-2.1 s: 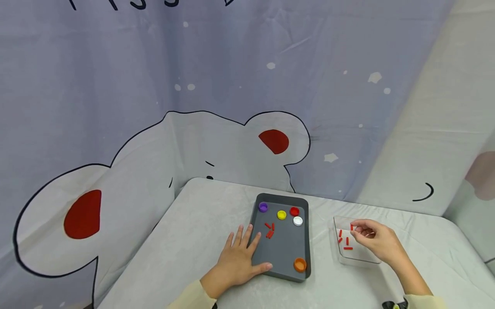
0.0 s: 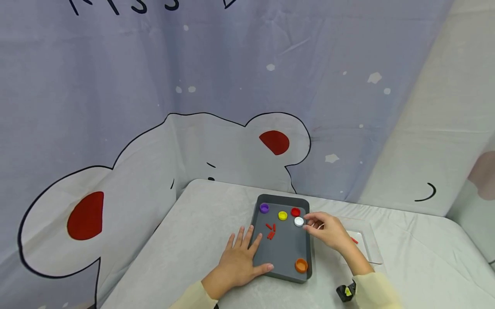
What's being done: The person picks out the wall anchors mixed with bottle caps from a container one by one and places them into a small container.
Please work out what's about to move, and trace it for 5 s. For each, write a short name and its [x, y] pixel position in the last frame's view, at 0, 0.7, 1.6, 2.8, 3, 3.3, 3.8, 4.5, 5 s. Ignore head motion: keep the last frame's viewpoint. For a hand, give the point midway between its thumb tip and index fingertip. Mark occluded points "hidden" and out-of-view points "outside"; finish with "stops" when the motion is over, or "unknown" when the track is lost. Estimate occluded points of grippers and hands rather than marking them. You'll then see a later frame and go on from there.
red wall anchor: [272, 235] [272, 235] [272, 235] [273, 236] [273, 236] [275, 234] [285, 230] [317, 230] [339, 229]
right hand: [301, 222] [282, 226] [268, 234] [268, 237] [269, 237] [272, 236] [282, 232] [312, 230] [333, 229]

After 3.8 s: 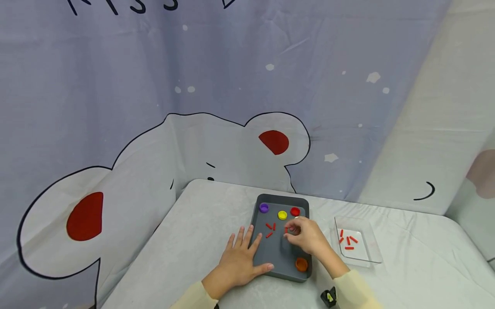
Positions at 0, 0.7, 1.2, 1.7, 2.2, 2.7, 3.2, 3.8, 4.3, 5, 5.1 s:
red wall anchor: [285, 230] [317, 229] [339, 228] [356, 232] [364, 234] [358, 254] stops
right hand: [282, 231] [312, 229] [333, 229] [350, 232] [358, 234] [352, 232] [326, 228] [303, 226] [287, 225] [272, 229] [270, 231]

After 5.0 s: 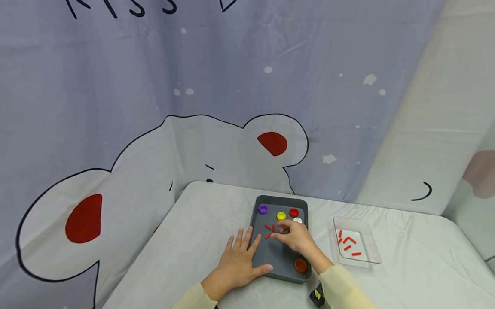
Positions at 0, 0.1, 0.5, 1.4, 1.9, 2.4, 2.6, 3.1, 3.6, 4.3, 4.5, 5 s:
red wall anchor: [268, 236] [268, 236] [268, 236] [267, 238] [267, 238] [270, 238] [273, 235] [286, 231] [307, 232] [343, 230] [352, 230] [361, 233]
right hand: [270, 230] [269, 232] [267, 236] [263, 239] [264, 240] [268, 239] [271, 236] [283, 233] [304, 233] [339, 231] [348, 230] [357, 232]

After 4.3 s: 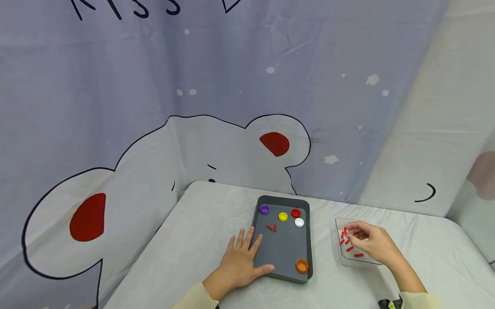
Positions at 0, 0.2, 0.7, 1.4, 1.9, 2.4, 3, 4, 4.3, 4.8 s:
red wall anchor: [345, 231] [354, 231] [363, 234] [354, 247] stops
right hand: [341, 231] [350, 231] [359, 233] [340, 229] [309, 225] [291, 225] [279, 223] [271, 229] stops

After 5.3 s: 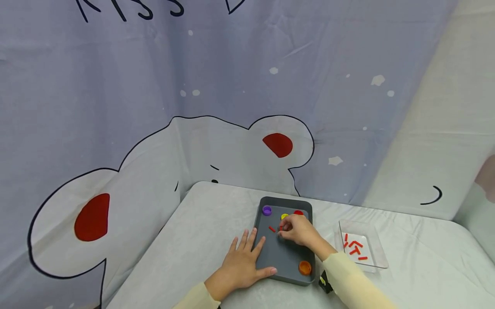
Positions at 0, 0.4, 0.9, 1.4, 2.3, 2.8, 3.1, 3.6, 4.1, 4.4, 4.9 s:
red wall anchor: [280, 229] [294, 228] [319, 230] [344, 235] [372, 242] [366, 250] [366, 250] hidden hidden hidden hidden
right hand: [278, 230] [290, 229] [314, 231] [339, 235] [366, 242] [364, 238] [343, 231] [313, 226] [294, 227] [285, 227] [275, 230]

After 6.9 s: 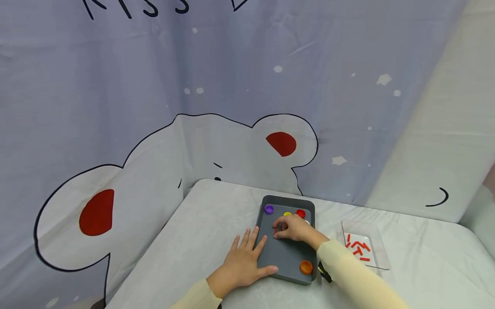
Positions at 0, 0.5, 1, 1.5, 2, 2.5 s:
red wall anchor: [276, 230] [276, 229] [278, 228] [289, 225] [314, 226] hidden
right hand: [271, 231] [272, 231] [274, 229] [285, 227] [310, 227] unknown

